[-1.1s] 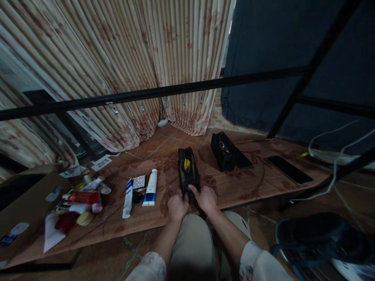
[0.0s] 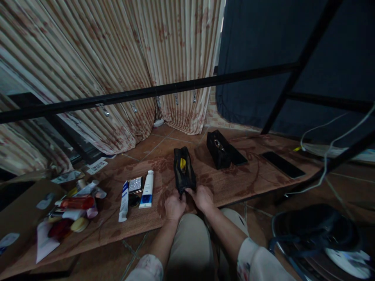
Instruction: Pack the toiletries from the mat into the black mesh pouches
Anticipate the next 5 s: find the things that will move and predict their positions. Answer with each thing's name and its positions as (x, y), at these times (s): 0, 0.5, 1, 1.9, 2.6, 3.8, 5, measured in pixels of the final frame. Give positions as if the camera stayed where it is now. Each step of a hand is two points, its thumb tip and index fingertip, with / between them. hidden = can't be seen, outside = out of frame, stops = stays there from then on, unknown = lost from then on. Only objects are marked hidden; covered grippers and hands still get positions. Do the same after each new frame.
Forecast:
left hand: (183, 194)/(179, 196) (183, 194)/(180, 195) (183, 194)/(180, 195) (181, 192)/(180, 194) (182, 193)/(178, 191) (182, 194)/(178, 193) (171, 195)/(175, 194)
right hand: (187, 188)/(195, 190) (190, 189)/(195, 190) (190, 190)/(195, 192) (188, 188)/(195, 193) (190, 190)/(195, 187) (193, 194)/(195, 193) (185, 204)/(186, 209)

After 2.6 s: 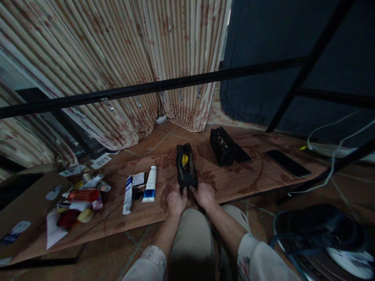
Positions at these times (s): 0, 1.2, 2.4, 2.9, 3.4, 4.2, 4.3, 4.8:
black mesh pouch with yellow item: (186, 166) (186, 167) (187, 172) (186, 167) (186, 168) (187, 172) (189, 174) (187, 170)
left hand: (184, 189)/(181, 186) (184, 190)/(181, 188) (174, 190)/(178, 190) (167, 186)/(166, 175) (175, 181)/(165, 172) (170, 184)/(170, 181) (170, 184)/(172, 182) (171, 182)/(168, 176)
right hand: (192, 186)/(197, 183) (195, 190)/(197, 189) (187, 199)/(188, 204) (212, 172)/(209, 165) (204, 174)/(202, 171) (200, 183)/(195, 175) (201, 183)/(197, 175) (205, 180)/(209, 178)

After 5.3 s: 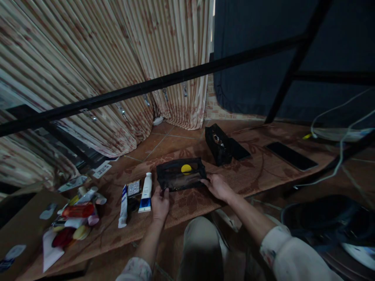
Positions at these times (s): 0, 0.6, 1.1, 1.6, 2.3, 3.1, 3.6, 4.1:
right hand: (202, 180)/(204, 183) (202, 175)/(205, 179) (202, 173)/(205, 177) (202, 173)/(205, 176) (203, 173)/(205, 175) (202, 172)/(207, 175) (203, 172)/(206, 174) (202, 173)/(206, 177)

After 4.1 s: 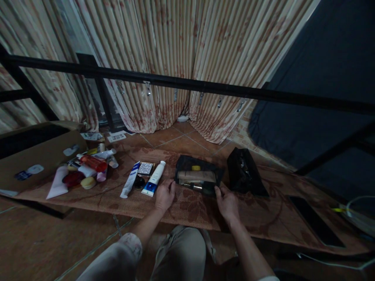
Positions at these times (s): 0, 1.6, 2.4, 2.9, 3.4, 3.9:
left hand: (174, 183)/(175, 182) (170, 191)/(173, 187) (175, 187)/(176, 183) stops
right hand: (217, 188)/(216, 193) (212, 190)/(222, 178) (224, 184)/(219, 179) (213, 181)/(219, 175) (220, 183)/(222, 179) (223, 182)/(220, 184)

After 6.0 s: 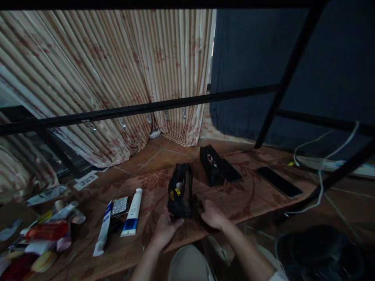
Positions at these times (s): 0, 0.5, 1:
black mesh pouch with yellow item: (180, 190) (190, 182) (194, 173)
left hand: (182, 219)/(177, 212) (192, 207)/(188, 195) (195, 191)/(189, 179)
right hand: (200, 211)/(194, 197) (204, 202)/(201, 197) unknown

